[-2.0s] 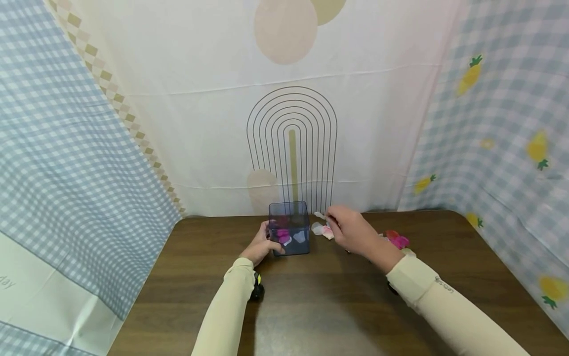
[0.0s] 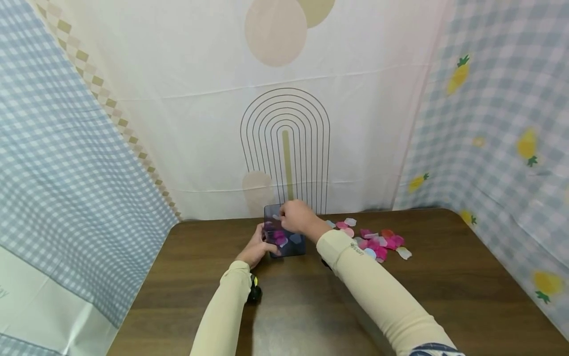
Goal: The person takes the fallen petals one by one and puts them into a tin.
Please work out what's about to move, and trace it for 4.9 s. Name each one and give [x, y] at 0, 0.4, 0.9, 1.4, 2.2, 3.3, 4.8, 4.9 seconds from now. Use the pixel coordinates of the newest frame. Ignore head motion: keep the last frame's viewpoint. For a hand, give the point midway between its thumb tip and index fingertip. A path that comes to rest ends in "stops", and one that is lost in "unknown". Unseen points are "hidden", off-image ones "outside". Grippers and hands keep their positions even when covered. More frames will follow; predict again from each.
light blue petal: [370, 253] [370, 253] [370, 253] [370, 253] [370, 253] hidden [304, 215] [297, 216]
right hand: [282, 218] [280, 220] [280, 216] [325, 208] [366, 249] [365, 252] [309, 216] [301, 217]

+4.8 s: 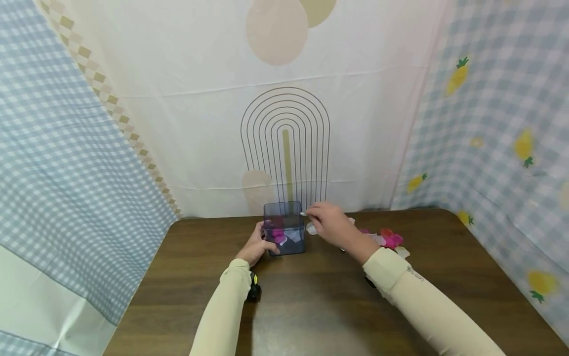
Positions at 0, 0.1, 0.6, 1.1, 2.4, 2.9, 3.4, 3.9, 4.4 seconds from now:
light blue petal: [303, 214] [295, 214] [278, 212] [280, 215] [284, 231] stops
right hand: [308, 215] [300, 216] [284, 213] [282, 215] [281, 214] [296, 205] [367, 213] [379, 227] [372, 245]

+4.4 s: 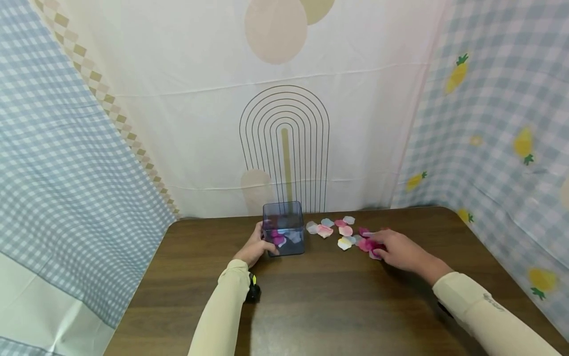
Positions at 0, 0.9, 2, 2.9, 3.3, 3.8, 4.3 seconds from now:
pink petal: [366, 245] [369, 240] [373, 228] [337, 211] [303, 206] [287, 209] [280, 217]
right hand: [372, 244] [373, 239] [376, 227] [335, 212] [303, 206] [285, 208] [280, 215]

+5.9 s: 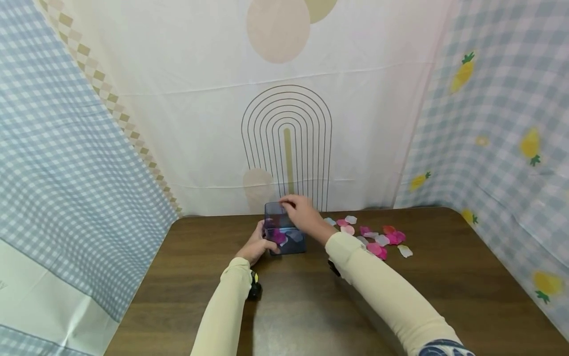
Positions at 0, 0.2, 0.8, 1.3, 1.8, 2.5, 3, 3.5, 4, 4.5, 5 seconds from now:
magenta petal: [378, 250] [378, 250] [378, 250] [378, 250] [375, 247] [363, 228] [334, 200] [327, 206] [301, 214] [285, 212] [280, 214]
right hand: [283, 204] [303, 206] [369, 229] [370, 246] [374, 247] [363, 226] [331, 202] [325, 207] [300, 213] [285, 212] [283, 213]

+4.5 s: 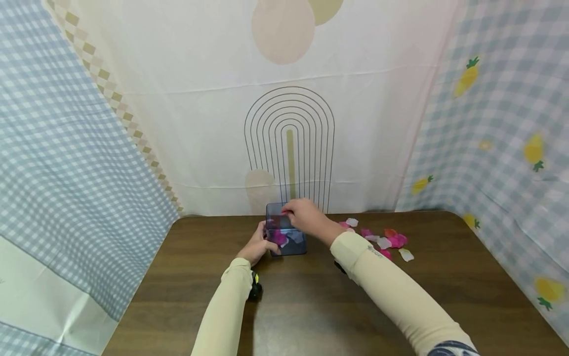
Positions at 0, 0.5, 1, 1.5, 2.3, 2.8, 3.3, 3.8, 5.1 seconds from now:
magenta petal: [286, 213] [281, 215] [282, 222] stops
pale grey-white petal: [363, 244] [363, 244] [363, 244] [363, 244] [363, 244] [363, 244] [363, 244] [361, 245] [341, 206]
right hand: [286, 213] [284, 214] [283, 214] [283, 213] [291, 206] [359, 214] [369, 236] [364, 247] [345, 208]

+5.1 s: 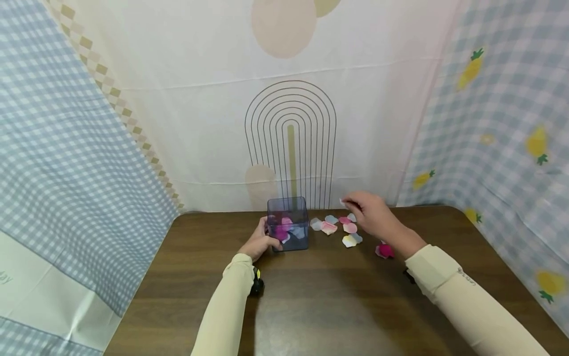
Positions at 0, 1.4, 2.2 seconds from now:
pale grey-white petal: [342, 202] [272, 206] [274, 216]
right hand: [346, 204] [281, 211] [283, 217]

